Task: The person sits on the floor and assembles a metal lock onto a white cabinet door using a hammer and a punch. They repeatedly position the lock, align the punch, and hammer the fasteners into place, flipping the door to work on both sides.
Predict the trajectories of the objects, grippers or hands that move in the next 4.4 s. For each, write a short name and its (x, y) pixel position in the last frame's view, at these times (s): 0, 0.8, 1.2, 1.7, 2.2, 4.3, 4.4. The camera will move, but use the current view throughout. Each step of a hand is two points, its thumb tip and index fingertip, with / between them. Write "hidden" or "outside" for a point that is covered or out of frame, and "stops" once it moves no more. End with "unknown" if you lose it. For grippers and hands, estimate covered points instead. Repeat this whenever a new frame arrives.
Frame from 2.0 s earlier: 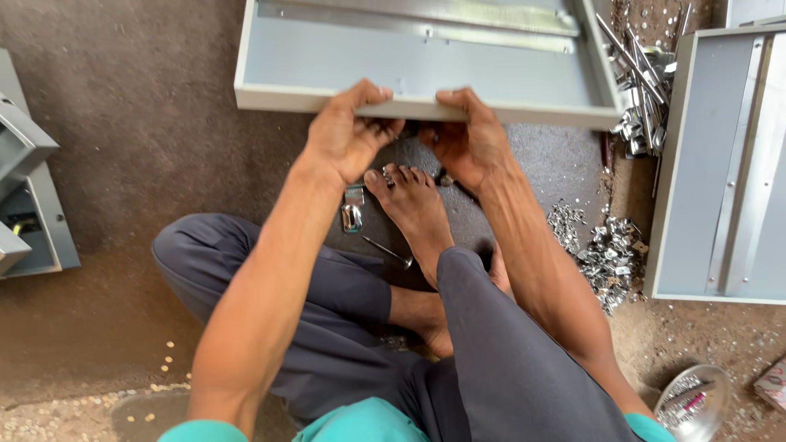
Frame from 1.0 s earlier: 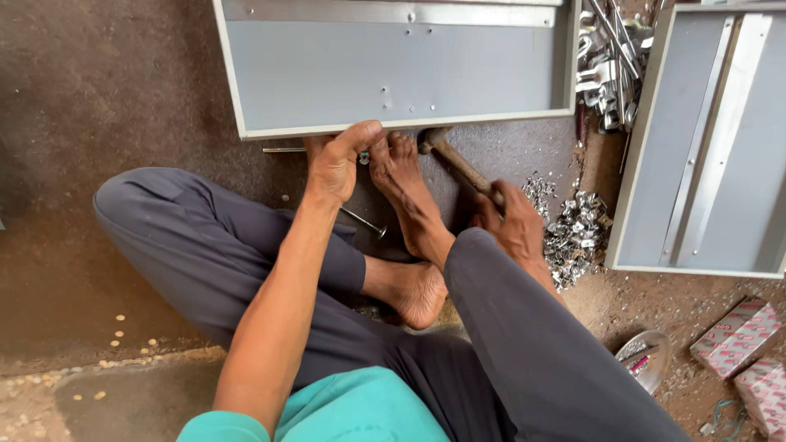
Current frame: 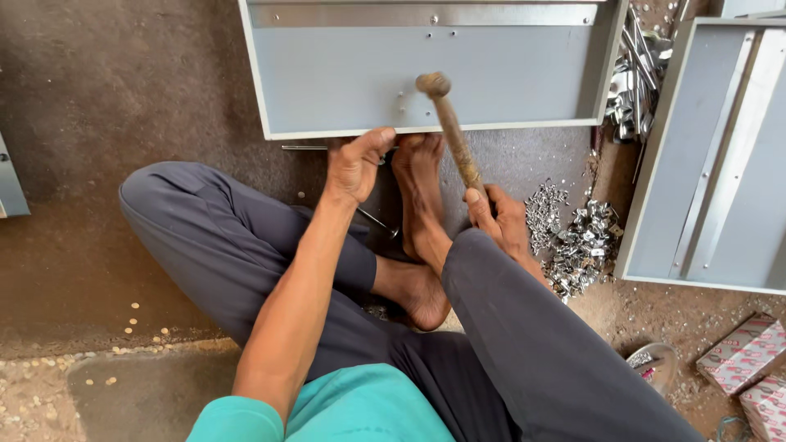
white metal cabinet door: (430, 59) (416, 72) (411, 62) (426, 61) outside hidden (476, 66)
wooden-handled hammer: (454, 141) (453, 118) (477, 110) (507, 193) (512, 110) (680, 222) (487, 129)
left hand: (386, 128)/(379, 111) (393, 115)/(379, 96) (393, 114)/(374, 93) (395, 119)/(391, 110) outside unknown
right hand: (471, 192)/(470, 200) (475, 169)/(475, 185) (489, 182)/(489, 184) (511, 227)/(517, 232) (393, 14)/outside (487, 182)/(484, 184) (482, 174)/(480, 178)

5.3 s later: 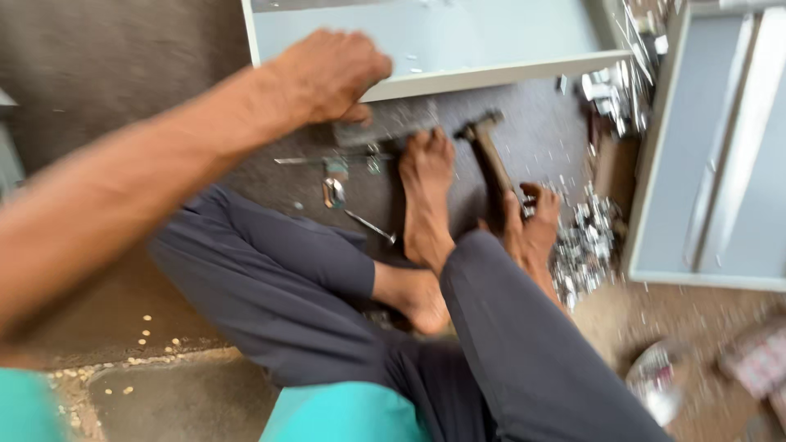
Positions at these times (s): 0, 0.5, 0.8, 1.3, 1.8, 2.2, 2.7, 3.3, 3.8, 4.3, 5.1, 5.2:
white metal cabinet door: (442, 37) (432, 76) (453, 65) (416, 86) stops
wooden-handled hammer: (494, 166) (514, 202) (527, 224) stops
steel sliding bolt lock: (334, 169) (334, 169) (298, 147) (274, 136) (385, 50) (380, 47) (401, 48) (395, 34) (397, 33) (370, 62) (373, 52) (375, 52)
left hand: (372, 117)/(379, 71) (223, 6)/(293, 47) (358, 163)/(362, 149) (264, 132)/(267, 116) (415, 39)/(413, 30) (429, 47)/(424, 36) (469, 43)/(465, 36) (460, 15)/(442, 19) (457, 20)/(452, 18) (402, 56)/(397, 44) (397, 60)/(389, 43) (397, 57)/(388, 44)
right hand: (509, 196)/(523, 189) (494, 156)/(469, 155) (600, 113)/(549, 106) (524, 185)/(511, 176) (564, 200)/(565, 203) (592, 191)/(587, 187) (631, 180)/(624, 168) (650, 139)/(650, 131) (549, 97)/(547, 100) (558, 120)/(551, 121) (413, 23)/(410, 27) (410, 23)/(405, 30)

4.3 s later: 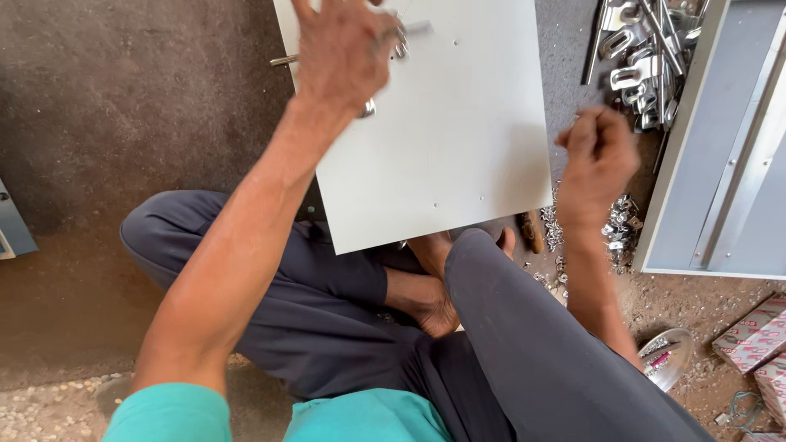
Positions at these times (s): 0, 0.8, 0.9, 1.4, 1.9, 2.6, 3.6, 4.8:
white metal cabinet door: (424, 113) (424, 113) (424, 113) (424, 113) (424, 113) (424, 113) (424, 113) (497, 135)
steel sliding bolt lock: (366, 55) (370, 40) (372, 39) (367, 37) (372, 37) (368, 38) (353, 49) outside
left hand: (403, 45)/(398, 31) (397, 48)/(388, 29) (397, 45)/(387, 30) (394, 38)/(380, 28) (393, 40)/(391, 26) (391, 40)/(389, 27) (379, 38)/(382, 28) (503, 204)/(450, 40)
right hand: (576, 121)/(568, 121) (417, 5)/(413, 8) (413, 4)/(407, 10) (414, 14)/(421, 30) unknown

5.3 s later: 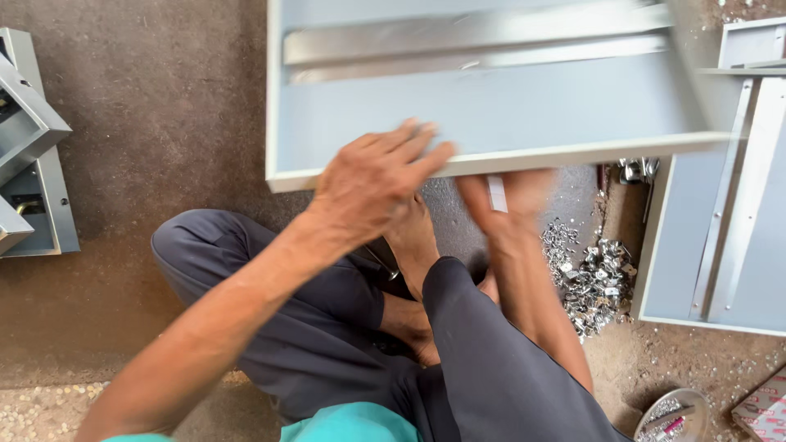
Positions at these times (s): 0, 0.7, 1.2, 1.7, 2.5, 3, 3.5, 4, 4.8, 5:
white metal cabinet door: (479, 74) (415, 92) (371, 51) (363, 65) (378, 132) (383, 138) (382, 132) (382, 126) (400, 113) (417, 115)
wooden-handled hammer: (514, 244) (514, 244) (514, 244) (514, 244) (526, 255) (457, 149) (453, 130) (485, 158) (552, 113) (566, 118)
steel sliding bolt lock: (496, 193) (460, 187) (406, 123) (400, 133) (408, 214) (414, 208) (415, 201) (411, 200) (447, 215) (446, 206)
left hand: (411, 160)/(455, 138) (375, 131)/(395, 118) (339, 75)/(366, 62) (341, 77)/(355, 68) (372, 150)/(383, 145) (379, 148)/(389, 144) (384, 145)/(387, 148) (376, 137)/(384, 136) (389, 159)/(402, 159) (396, 148)/(407, 150)
right hand: (542, 135)/(506, 117) (479, 130)/(446, 119) (396, 184)/(426, 119) (430, 106)/(445, 99) (549, 306)/(549, 308) (479, 216)/(477, 224) (480, 189)/(484, 207) (510, 214)/(522, 210) (509, 187)/(539, 172) (515, 183)/(546, 181)

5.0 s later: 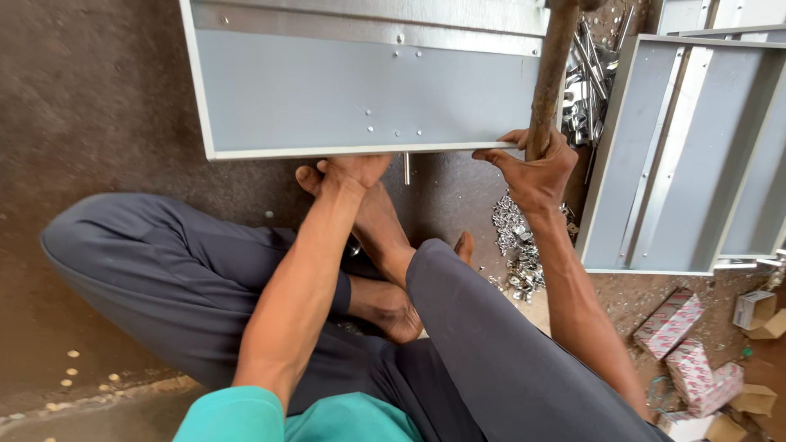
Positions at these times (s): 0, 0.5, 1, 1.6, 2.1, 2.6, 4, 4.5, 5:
white metal cabinet door: (375, 68) (369, 79) (398, 78) (402, 71) outside hidden hidden hidden hidden
wooden-handled hammer: (550, 76) (511, 91) (444, 93) (686, 226) (481, 195) (453, 156) (472, 171) stops
steel sliding bolt lock: (407, 168) (411, 151) (411, 151) (411, 151) (449, 136) hidden hidden hidden hidden
rectangular metal block: hidden hidden hidden hidden hidden (439, 36) outside (370, 133) (370, 133)
white metal cabinet door: (675, 157) (675, 157) (675, 157) (675, 157) (675, 157) (675, 157) (766, 116) (647, 47) (540, 2)
left hand: (349, 106)/(362, 108) (367, 158)/(395, 91) (338, 137)/(403, 79) (337, 136)/(400, 82) (374, 94)/(405, 68) outside (363, 36)/outside (393, 71)/outside (394, 226)/(396, 184)
right hand: (486, 145)/(515, 141) (490, 133)/(498, 131) (468, 151)/(462, 177) (419, 178)/(418, 171) (481, 238)/(483, 237) (457, 190)/(463, 178) (442, 128)/(456, 115) (344, 171)/(343, 149) (562, 102)/(573, 88)

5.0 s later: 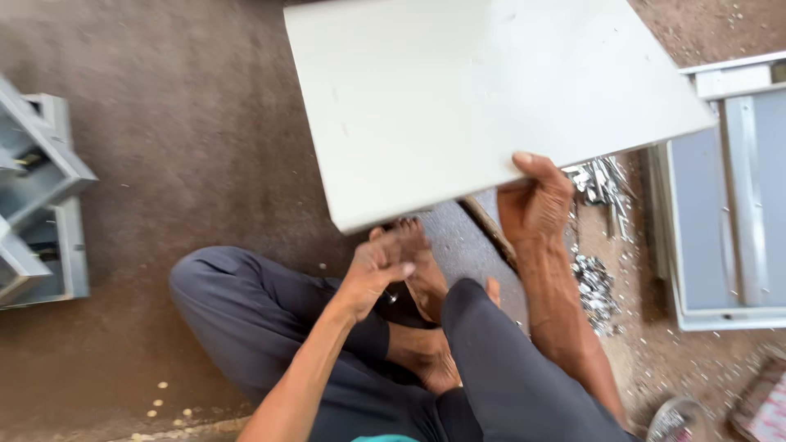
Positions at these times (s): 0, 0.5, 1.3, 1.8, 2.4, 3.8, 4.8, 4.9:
white metal cabinet door: (479, 98) (443, 56) (366, 141) (385, 137) stops
handful of small metal brackets: hidden hidden hidden hidden (501, 239) (523, 243) (528, 290) (539, 274)
left hand: (409, 268)/(414, 236) (320, 157)/(296, 115) (339, 207)/(334, 184) (353, 230)/(347, 226) (497, 238)/(504, 228) (524, 237)/(529, 234) (546, 277)/(532, 285) (551, 258)/(540, 271)
right hand: (520, 160)/(530, 150) (365, 269)/(353, 264) (481, 200)/(475, 207) (532, 276)/(532, 260) (502, 244)/(511, 230) (561, 327)/(563, 315) (575, 301)/(573, 298) (580, 253)/(572, 252)

